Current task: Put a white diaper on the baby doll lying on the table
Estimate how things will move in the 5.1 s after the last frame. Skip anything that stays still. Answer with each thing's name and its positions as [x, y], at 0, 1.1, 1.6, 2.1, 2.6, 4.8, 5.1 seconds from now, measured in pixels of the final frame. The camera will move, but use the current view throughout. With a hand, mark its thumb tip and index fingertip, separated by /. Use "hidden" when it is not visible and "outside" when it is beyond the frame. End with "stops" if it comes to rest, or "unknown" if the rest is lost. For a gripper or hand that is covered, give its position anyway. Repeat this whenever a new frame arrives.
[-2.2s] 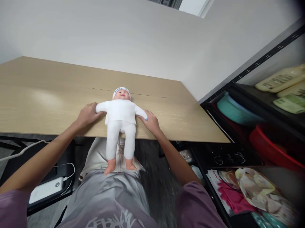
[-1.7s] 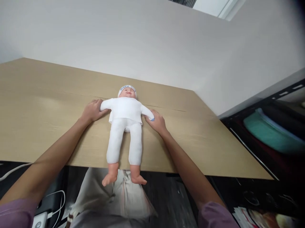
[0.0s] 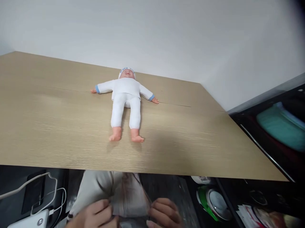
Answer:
white diaper: [130, 198] outside [126, 204] [125, 188] [125, 173] [124, 118] [124, 118]
right hand: [148, 216]/[147, 201] outside [144, 198]/[149, 181] [116, 160]/[118, 142] [117, 160]/[119, 142] [137, 111]/[136, 99] [146, 120]/[137, 120]

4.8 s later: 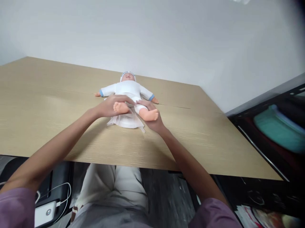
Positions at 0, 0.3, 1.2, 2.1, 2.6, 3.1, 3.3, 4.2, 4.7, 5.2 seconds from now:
baby doll in white outfit: [128, 94] [126, 96] [128, 96] [129, 104] stops
white diaper: [129, 118] [129, 118] [129, 118] [129, 112] [130, 98] [130, 108] [131, 108] [130, 111] stops
left hand: [131, 113]/[136, 106] [109, 120]/[117, 117] [106, 120]/[118, 120] [120, 110]/[119, 111] [126, 84]/[121, 87] [126, 93]/[121, 99] [123, 92]/[122, 91] [143, 112]/[143, 104] [142, 112]/[145, 93] [141, 111]/[144, 92]
right hand: [138, 112]/[138, 100] [146, 119]/[139, 120] [136, 130]/[134, 119] [141, 114]/[137, 113] [138, 87]/[138, 92] [141, 98]/[140, 102] [148, 101]/[147, 100] [151, 108]/[154, 114] [138, 99]/[142, 104] [141, 104]/[140, 100]

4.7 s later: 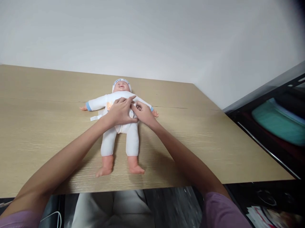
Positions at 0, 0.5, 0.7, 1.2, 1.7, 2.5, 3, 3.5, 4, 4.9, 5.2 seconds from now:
left hand: [136, 119]/[137, 98] [135, 119]/[136, 96] [136, 118]/[137, 96] [112, 107]/[112, 101] [102, 117]/[94, 120] [117, 103]/[114, 108] [114, 103]/[110, 106] [109, 105]/[106, 105] [120, 133]/[112, 131] [119, 131]/[114, 131] [117, 131]/[109, 126]
right hand: [131, 105]/[135, 110] [134, 111]/[133, 107] [135, 112]/[130, 106] [134, 119]/[127, 106] [113, 108]/[109, 102] [113, 110]/[108, 96] [114, 104]/[110, 96] [123, 107]/[116, 107] [127, 134]/[129, 134] [124, 133]/[126, 130] [126, 130]/[134, 126]

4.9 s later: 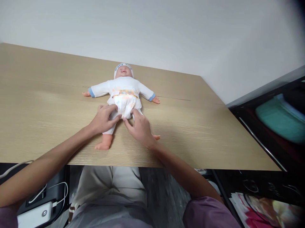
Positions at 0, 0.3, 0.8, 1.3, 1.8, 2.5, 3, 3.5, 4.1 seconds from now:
baby doll in white outfit: [124, 97] [124, 97] [124, 97] [124, 97] [124, 97] [124, 98] [132, 112] outside outside
white diaper: [124, 104] [124, 105] [124, 106] [123, 106] [124, 106] [125, 107] [139, 122] outside [139, 222]
left hand: [121, 116]/[116, 116] [120, 115]/[112, 110] [120, 114]/[113, 113] [119, 108]/[118, 110] [113, 108]/[111, 110] [109, 95]/[104, 87] [109, 108]/[98, 104] outside outside/[133, 221]
right hand: [125, 118]/[128, 116] [128, 114]/[135, 112] [129, 116]/[132, 117] [129, 113]/[131, 118] [134, 119]/[133, 114] [142, 97]/[145, 89] [144, 104]/[144, 101] [134, 195]/[127, 181] [137, 193]/[134, 190]

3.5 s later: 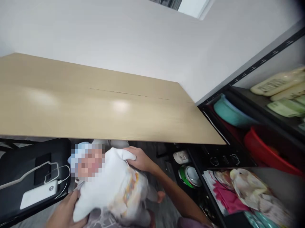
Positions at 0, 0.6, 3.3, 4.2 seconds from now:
baby doll in white outfit: [119, 187] [119, 181] [108, 184] [111, 185]
white diaper: [130, 195] [130, 181] hidden [121, 147]
left hand: [88, 205]/[86, 197] [121, 178]/[125, 171] [130, 195]/[141, 183] [129, 198]/[137, 187]
right hand: [126, 159]/[121, 151] [129, 162]/[127, 162] unknown

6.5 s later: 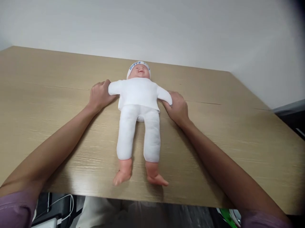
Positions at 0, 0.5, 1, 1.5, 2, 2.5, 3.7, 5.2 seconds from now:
baby doll in white outfit: [139, 105] [138, 95] [136, 90] [136, 91] [136, 91] [136, 91] [136, 91] [140, 89]
white diaper: outside outside outside outside [142, 207] outside outside [137, 203]
left hand: [118, 93]/[109, 88] [112, 91]/[106, 80] [102, 90]/[99, 81] [104, 144]/[109, 132] [137, 198]/[132, 201] outside/[148, 221] outside [161, 130]/[166, 119]
right hand: [162, 99]/[163, 94] [163, 97]/[168, 88] [164, 97]/[169, 85] [183, 154]/[185, 143] [153, 200]/[152, 197] [154, 224]/[155, 219] outside [131, 170]/[125, 151]

